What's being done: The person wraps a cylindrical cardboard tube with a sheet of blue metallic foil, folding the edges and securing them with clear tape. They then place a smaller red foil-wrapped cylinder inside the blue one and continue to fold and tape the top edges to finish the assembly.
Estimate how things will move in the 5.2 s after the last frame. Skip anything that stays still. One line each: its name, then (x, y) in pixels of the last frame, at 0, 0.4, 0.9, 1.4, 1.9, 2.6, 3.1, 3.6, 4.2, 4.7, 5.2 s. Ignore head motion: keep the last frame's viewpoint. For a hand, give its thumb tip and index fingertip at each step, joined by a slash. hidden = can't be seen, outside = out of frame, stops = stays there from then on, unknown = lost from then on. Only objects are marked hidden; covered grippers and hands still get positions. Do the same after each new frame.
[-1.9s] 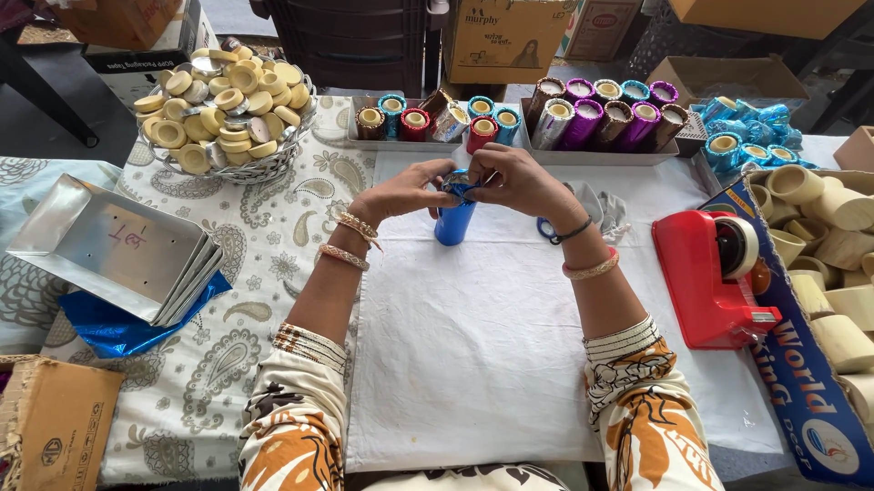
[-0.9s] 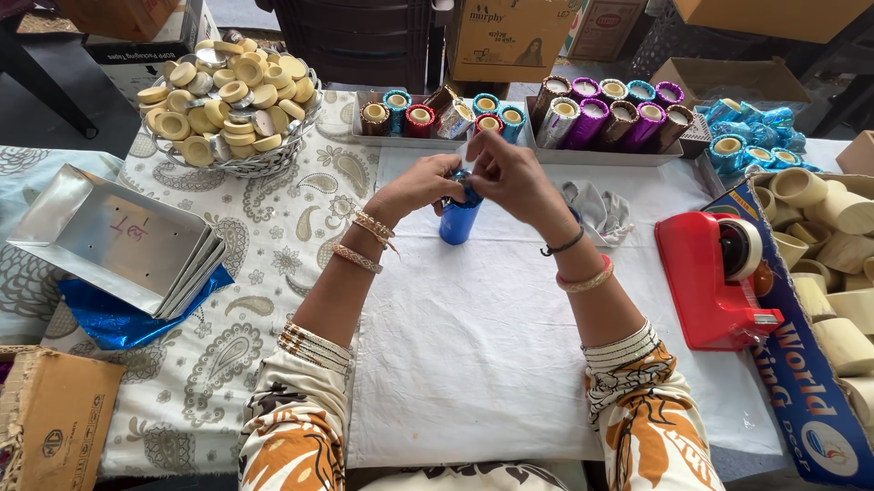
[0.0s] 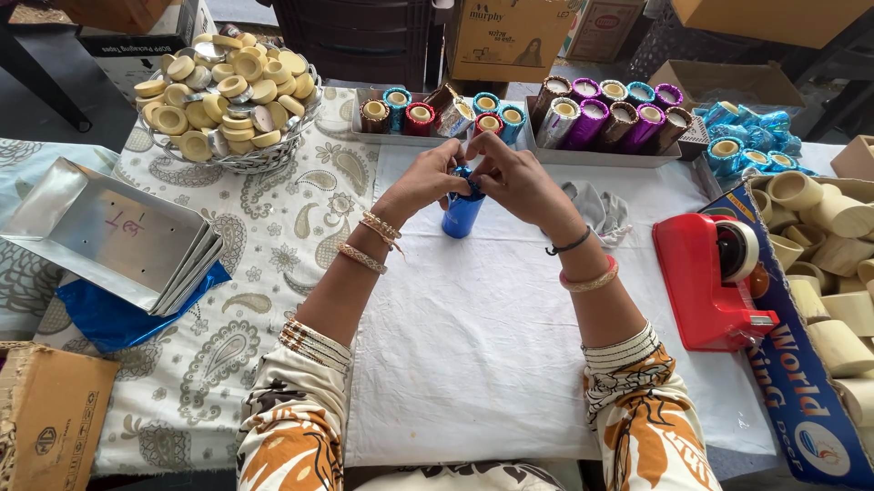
left hand: (470, 188)/(466, 164) (454, 205)/(465, 166) (462, 196)/(472, 167) (464, 186)/(471, 161) (471, 194)/(473, 162) (469, 194)/(479, 165) (469, 189)/(478, 166) (466, 188)/(470, 151) (468, 172)/(472, 141) (449, 176)/(450, 169) (460, 182)/(460, 173)
right hand: (476, 179)/(473, 157) (465, 212)/(456, 183) (460, 218)/(453, 192) (461, 201)/(469, 185) (459, 179)/(473, 173) (480, 191)/(490, 167) (480, 176)/(483, 163) (471, 194)/(473, 161) (470, 189)/(461, 159) (468, 189)/(461, 170) (469, 182)/(475, 172)

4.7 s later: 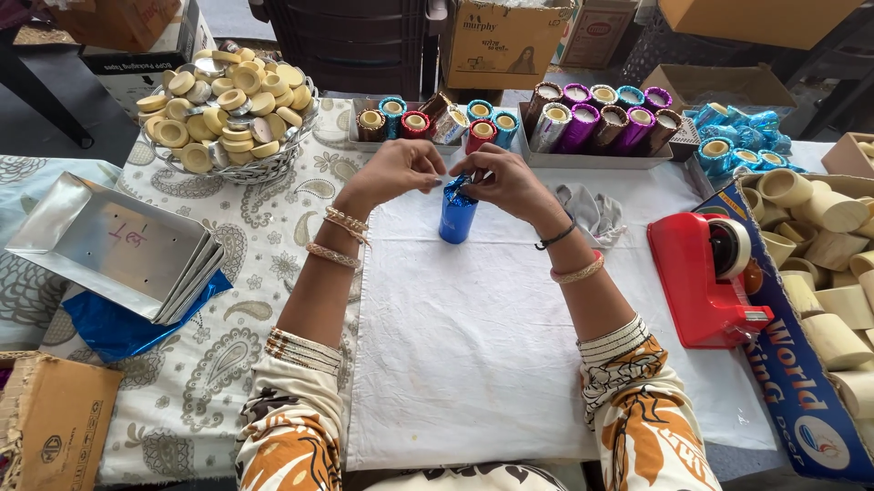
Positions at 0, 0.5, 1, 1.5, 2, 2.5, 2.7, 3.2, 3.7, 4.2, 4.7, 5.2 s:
piece of clear tape: hidden hidden hidden hidden hidden hidden hidden hidden hidden (744, 286) (754, 310) (723, 330)
left hand: (440, 180)/(442, 174) (452, 186)/(452, 177) (457, 192)/(458, 186) (454, 193)/(468, 186) (437, 207)/(461, 195) (441, 229)/(443, 209) (457, 226)/(453, 210) (461, 229)/(457, 196) (460, 226)/(462, 191) (458, 223)/(459, 194) (458, 221)/(462, 187) (456, 223)/(460, 196)
right hand: (460, 193)/(452, 174) (461, 185)/(466, 176) (467, 197)/(466, 193) (472, 205)/(466, 200) (476, 193)/(466, 182) (470, 199)/(470, 186) (471, 193)/(471, 179) (673, 215)/(678, 214) (753, 299)/(760, 295) (749, 295)/(755, 292) (755, 314)/(774, 310) (731, 337)/(727, 336)

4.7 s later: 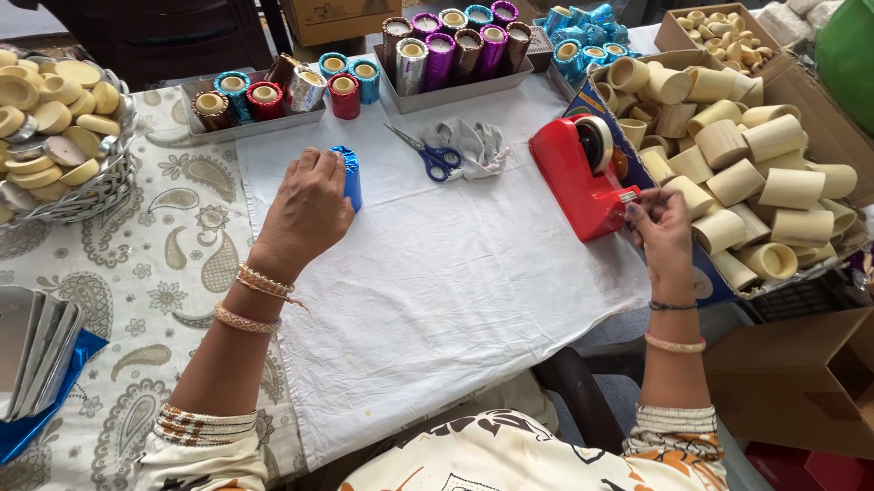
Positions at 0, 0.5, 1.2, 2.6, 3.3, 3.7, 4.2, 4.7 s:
piece of clear tape: (628, 202) (612, 227) (354, 148) (353, 159) hidden hidden hidden hidden
left hand: (345, 199)/(336, 162) (343, 202)/(338, 172) (350, 207)/(343, 184) (341, 197)/(337, 173) (349, 178)/(318, 135) (361, 189)/(336, 164) (363, 197)/(341, 172) (360, 197)/(342, 166)
right hand: (630, 205)/(643, 197) (618, 230)/(616, 231) (354, 142)/(357, 143) (359, 158)/(359, 139) (379, 139)/(359, 146) (359, 171)/(350, 156) (361, 188)/(354, 174) (358, 186)/(356, 171)

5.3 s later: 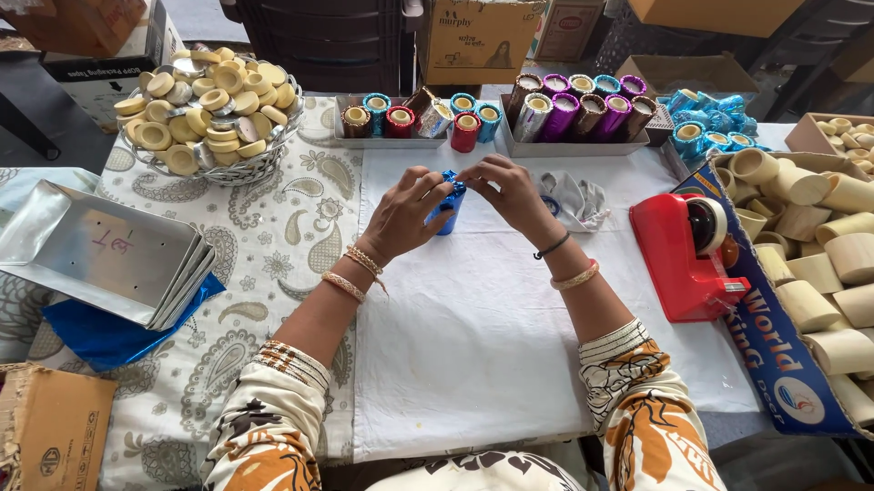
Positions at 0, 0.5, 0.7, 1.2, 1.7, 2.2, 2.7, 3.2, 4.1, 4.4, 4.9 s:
right hand: (465, 184)/(460, 178) (460, 184)/(458, 177) (458, 182)/(459, 176) (442, 183)/(441, 175) (452, 174)/(453, 170) (457, 190)/(453, 183) (454, 179)/(447, 160) (451, 185)/(449, 176) (464, 182)/(470, 162) (587, 182)/(597, 170) (743, 280)/(746, 274)

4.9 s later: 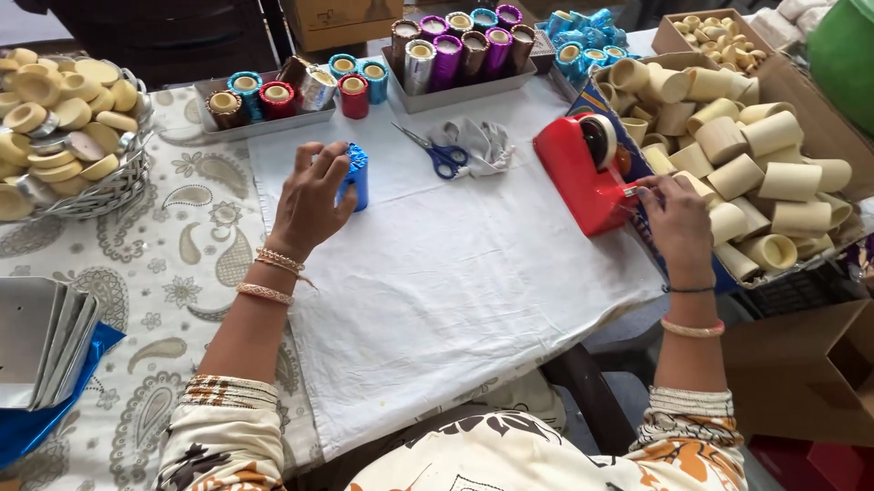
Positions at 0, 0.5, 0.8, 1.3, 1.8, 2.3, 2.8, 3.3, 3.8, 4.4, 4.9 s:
blue foil-wrapped tube: (354, 177) (354, 177) (355, 177) (355, 175) (356, 179) (356, 186) (358, 190) (357, 180) (351, 177) (344, 155) (350, 180)
piece of clear tape: hidden (617, 173) (620, 173) (627, 197) (546, 176) (352, 153) (356, 161) hidden hidden hidden hidden
left hand: (351, 187)/(348, 164) (352, 188)/(348, 162) (351, 189)/(347, 162) (351, 187)/(346, 162) (350, 186)/(349, 163) (354, 186)/(349, 167) (356, 187)/(349, 159) (356, 190)/(350, 170) (365, 174)/(339, 139) (310, 167)/(326, 157) (328, 171)/(327, 147)
right hand: (640, 189)/(641, 183) (623, 180)/(628, 179) (628, 181)/(630, 180) (627, 200)/(633, 199) (548, 175)/(548, 169) (353, 155)/(361, 148) (354, 167)/(354, 147) (361, 141)/(362, 132) (371, 130)/(363, 136) (349, 171)/(341, 123) (351, 195)/(337, 148)

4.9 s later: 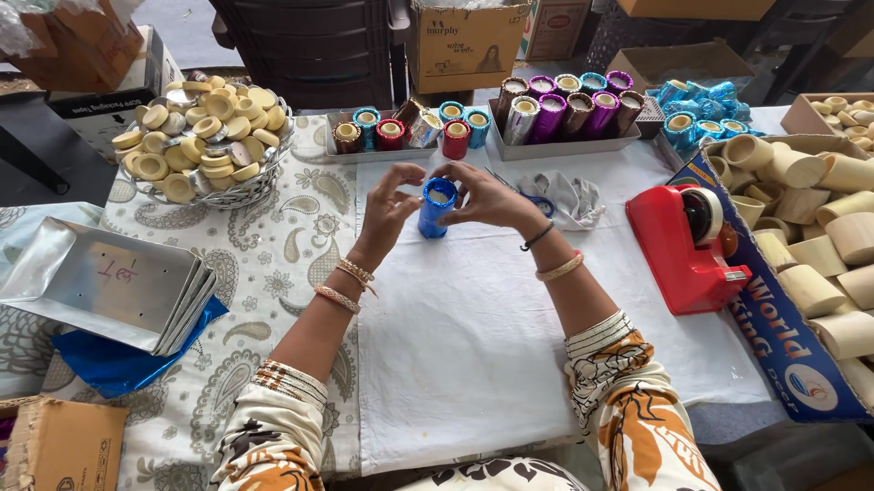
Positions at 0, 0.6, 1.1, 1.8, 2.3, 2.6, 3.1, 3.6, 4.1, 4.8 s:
blue foil-wrapped tube: (437, 207) (434, 205) (432, 202) (433, 203) (432, 201) (421, 204) (425, 208) (427, 202) (443, 190) (443, 210)
left hand: (419, 196)/(423, 175) (428, 235)/(419, 164) (425, 236)/(421, 180) (425, 238)/(421, 183) (436, 238)/(425, 181) (432, 230)/(413, 176) (416, 234)/(412, 190) (411, 223)/(415, 188) (429, 220)/(424, 186) (432, 227)/(432, 199)
right hand: (435, 221)/(432, 177) (447, 202)/(430, 172) (440, 228)/(435, 203) (446, 239)/(438, 204) (437, 237)/(429, 197) (423, 247)/(416, 186) (434, 242)/(427, 202) (431, 227)/(425, 195) (452, 198)/(441, 174) (437, 215)/(431, 198)

